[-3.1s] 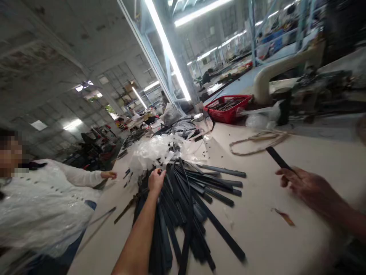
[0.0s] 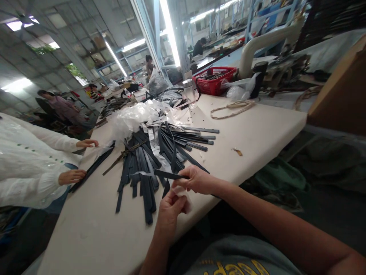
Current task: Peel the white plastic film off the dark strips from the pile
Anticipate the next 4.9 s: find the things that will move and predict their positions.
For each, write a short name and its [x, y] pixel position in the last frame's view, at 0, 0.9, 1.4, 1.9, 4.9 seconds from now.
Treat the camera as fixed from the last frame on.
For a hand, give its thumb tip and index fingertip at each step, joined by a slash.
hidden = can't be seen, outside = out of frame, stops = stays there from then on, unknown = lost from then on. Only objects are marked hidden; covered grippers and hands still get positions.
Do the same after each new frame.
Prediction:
dark strip: [169, 176] [210, 173] [207, 170] [211, 184] hidden
translucent white plastic sleeve: [165, 166] [175, 162] [179, 165] [180, 165] hidden
left hand: [186, 195]/[185, 191] [194, 174]/[195, 174] [204, 178]/[205, 177] [197, 171]/[195, 172] unknown
right hand: [175, 184]/[174, 189] [213, 181]/[210, 190] [208, 177]/[211, 187] [220, 190]/[224, 203] unknown

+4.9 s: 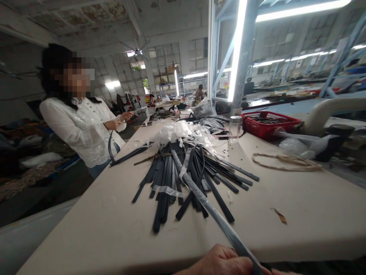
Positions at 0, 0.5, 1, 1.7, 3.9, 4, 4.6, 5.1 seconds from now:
dark strip: hidden [218, 218] [216, 225] [233, 218] hidden hidden hidden hidden
translucent white plastic sleeve: hidden [199, 185] [220, 261] outside hidden hidden hidden hidden
translucent white plastic sleeve: [167, 190] [167, 190] [167, 190] [167, 190] [167, 190] [167, 190] [165, 197] [178, 219]

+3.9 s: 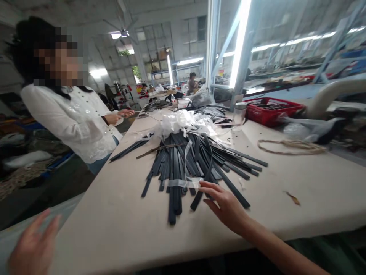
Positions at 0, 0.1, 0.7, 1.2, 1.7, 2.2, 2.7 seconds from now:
translucent white plastic sleeve: [184, 183] [184, 183] [179, 190] [201, 213] [206, 234] [197, 213] [98, 149]
dark strip: [208, 172] [208, 172] [208, 172] [208, 172] [208, 172] [208, 172] [204, 185]
right hand: [207, 200]/[198, 191] [221, 196]/[214, 190] [232, 195]/[226, 193] [203, 219]/[194, 209] [215, 211]/[201, 212] [210, 201]/[199, 199] [206, 181]/[206, 188]

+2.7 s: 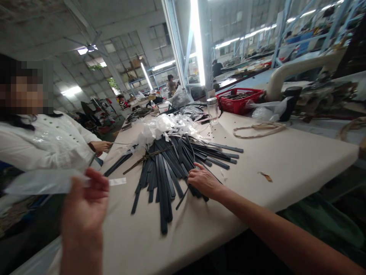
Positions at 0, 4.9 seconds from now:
translucent white plastic sleeve: [60, 181] [163, 240]
dark strip: [189, 186] [161, 218]
left hand: [74, 181]/[84, 176] [162, 197]/[166, 190]
right hand: [190, 181]/[192, 187] [217, 241]/[212, 251]

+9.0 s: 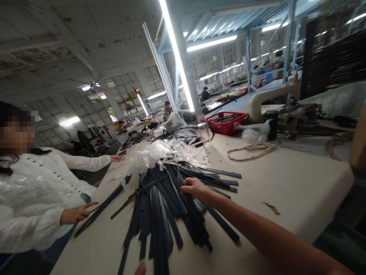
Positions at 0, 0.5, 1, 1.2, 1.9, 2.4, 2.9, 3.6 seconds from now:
dark strip: [182, 182] [211, 233] [282, 217] [286, 205] [271, 181] [245, 206] [223, 205] [223, 202]
translucent white plastic sleeve: hidden hidden hidden hidden [201, 161] [205, 184] [211, 215] [201, 201]

